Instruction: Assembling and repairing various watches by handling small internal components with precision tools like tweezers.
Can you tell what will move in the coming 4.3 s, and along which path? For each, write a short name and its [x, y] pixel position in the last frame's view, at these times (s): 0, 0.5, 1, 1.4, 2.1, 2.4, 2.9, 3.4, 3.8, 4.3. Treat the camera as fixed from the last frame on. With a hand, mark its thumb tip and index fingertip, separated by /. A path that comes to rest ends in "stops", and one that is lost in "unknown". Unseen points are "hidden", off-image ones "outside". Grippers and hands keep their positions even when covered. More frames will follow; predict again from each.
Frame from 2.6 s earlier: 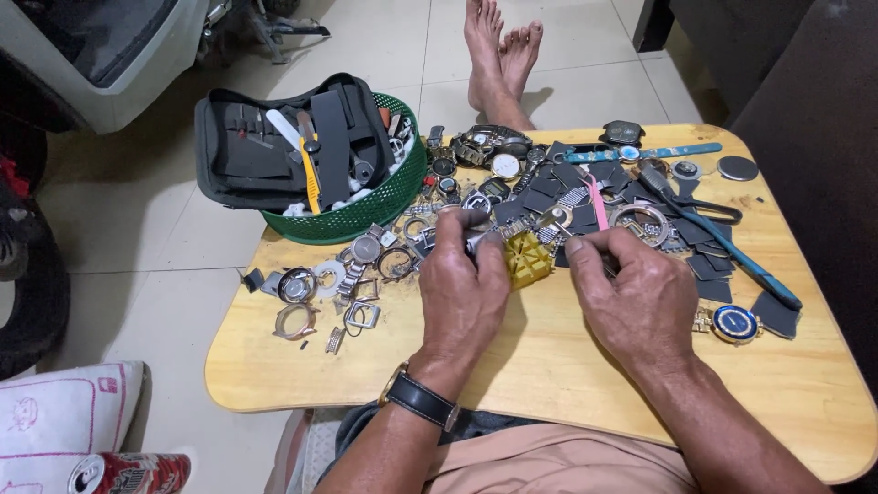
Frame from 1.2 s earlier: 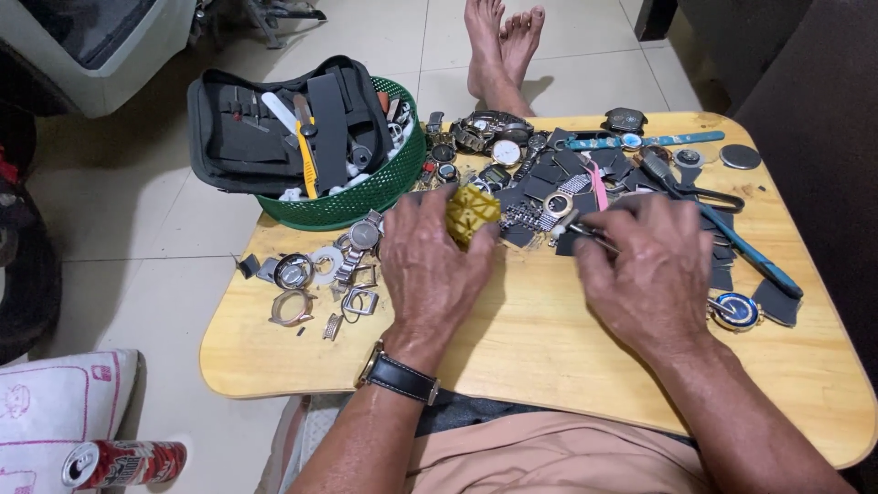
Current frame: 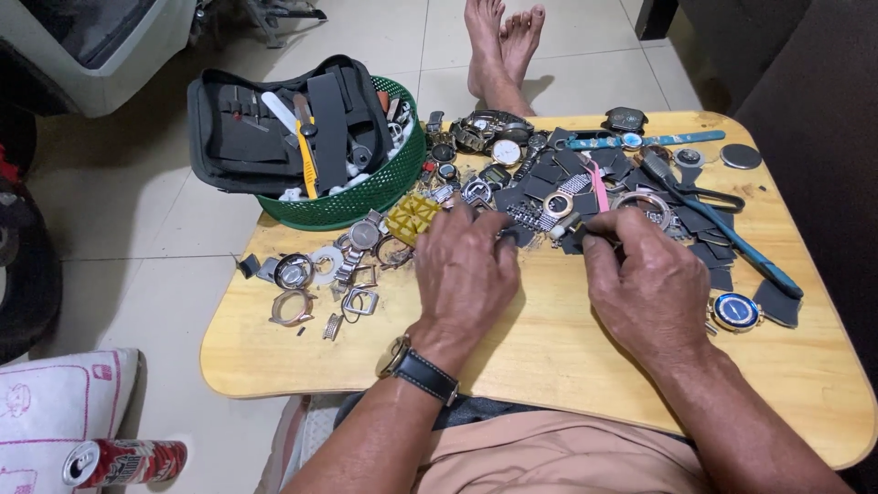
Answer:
small metal watchmaker's hammer: [582, 233] [581, 230] [579, 230] [588, 231] [620, 214] [697, 287] stops
left hand: [503, 242]/[506, 225] [522, 241]/[513, 240] [515, 216]/[508, 221] [526, 209]/[528, 219] [573, 220]/[570, 227] [571, 248]/[569, 249] [562, 258]/[562, 237] [550, 236]/[556, 226] [483, 247]/[475, 233] [430, 269]/[420, 257]
right hand: [591, 240]/[588, 227] [589, 241]/[587, 225] [586, 241]/[586, 226] [597, 247]/[599, 225] [635, 224]/[654, 204] [595, 236]/[598, 224] [600, 239]/[603, 218] [590, 229]/[594, 203] [603, 232]/[612, 211] [606, 234]/[615, 213]

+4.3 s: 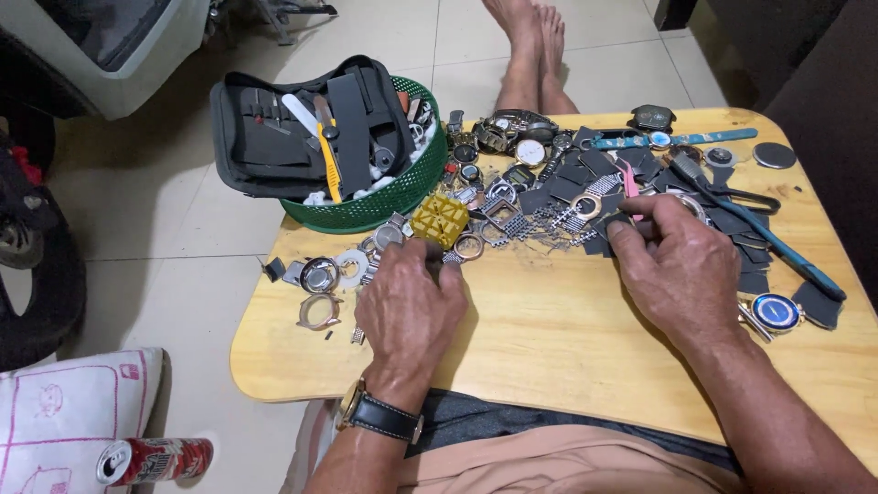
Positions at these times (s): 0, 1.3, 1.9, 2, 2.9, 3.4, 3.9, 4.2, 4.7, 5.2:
small metal watchmaker's hammer: [748, 317] [748, 317] [748, 317] [748, 317] [748, 317] [748, 317] [748, 317] [748, 317] [642, 212] [633, 220]
left hand: [442, 269]/[431, 256] [557, 245]/[557, 233] [550, 241]/[565, 239] [555, 243]/[571, 240] [559, 235]/[569, 233] [565, 238]/[566, 230] [577, 252]/[584, 244] [579, 249]/[589, 243] [564, 244]/[565, 233] [584, 249]/[579, 250]
right hand: [621, 229]/[630, 207] [587, 220]/[589, 196] [580, 224]/[587, 194] [589, 217]/[593, 192] [584, 216]/[581, 197] [581, 215]/[585, 194] [579, 221]/[578, 193] [582, 217]/[578, 193] [635, 219]/[652, 192] [636, 244]/[663, 245]

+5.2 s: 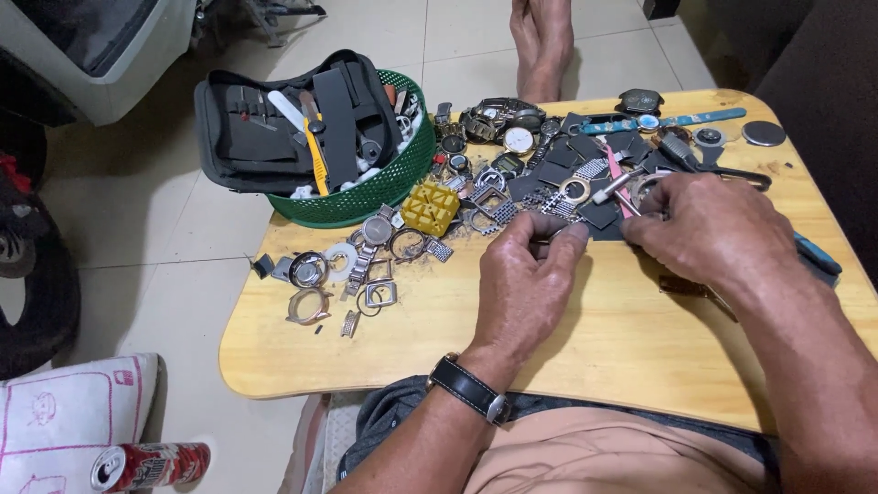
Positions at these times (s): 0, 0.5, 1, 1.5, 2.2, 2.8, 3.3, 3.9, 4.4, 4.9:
small metal watchmaker's hammer: [627, 206] [713, 231] [707, 195] stops
pink tweezers: [617, 180] [617, 180] [624, 186] [673, 161] [681, 164] stops
round silver watch case: [547, 240] [547, 241] [549, 242] [542, 238] [537, 234] [569, 214] [601, 213] [594, 210] [581, 214] [567, 218]
left hand: [579, 238]/[574, 239] [582, 239]/[576, 242] [582, 240]/[578, 240] [572, 235]/[571, 240] [560, 224]/[565, 230] [586, 209]/[589, 208] [587, 211]/[587, 213] [584, 212]/[588, 216] [567, 215]/[563, 222] [562, 226]/[569, 225]
right hand: [632, 233]/[659, 234] [696, 180]/[719, 205] [629, 220]/[654, 232] [681, 196]/[692, 205] [596, 228]/[586, 201] [602, 221]/[600, 202] [601, 226]/[598, 210] [611, 223]/[606, 214] [623, 221]/[622, 216] [576, 195]/[573, 172]

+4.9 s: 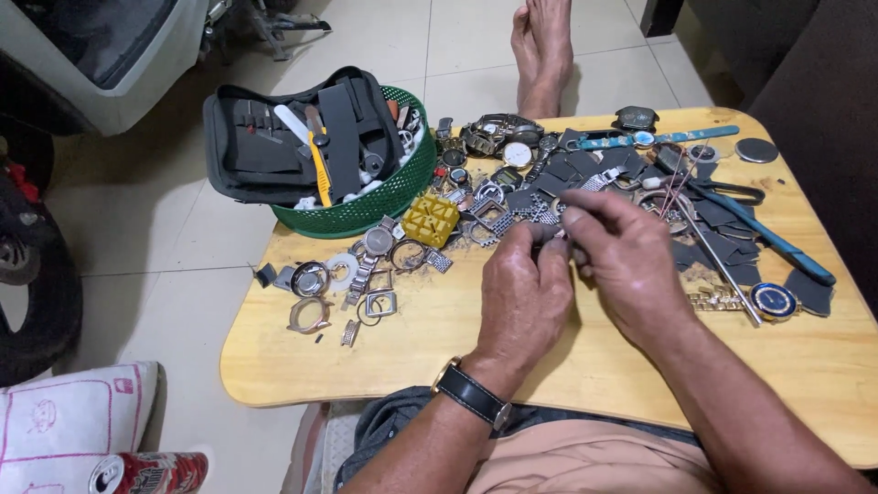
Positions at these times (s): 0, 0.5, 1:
right hand: [570, 216]/[566, 193] [552, 220]/[552, 208] [555, 218]/[563, 200]

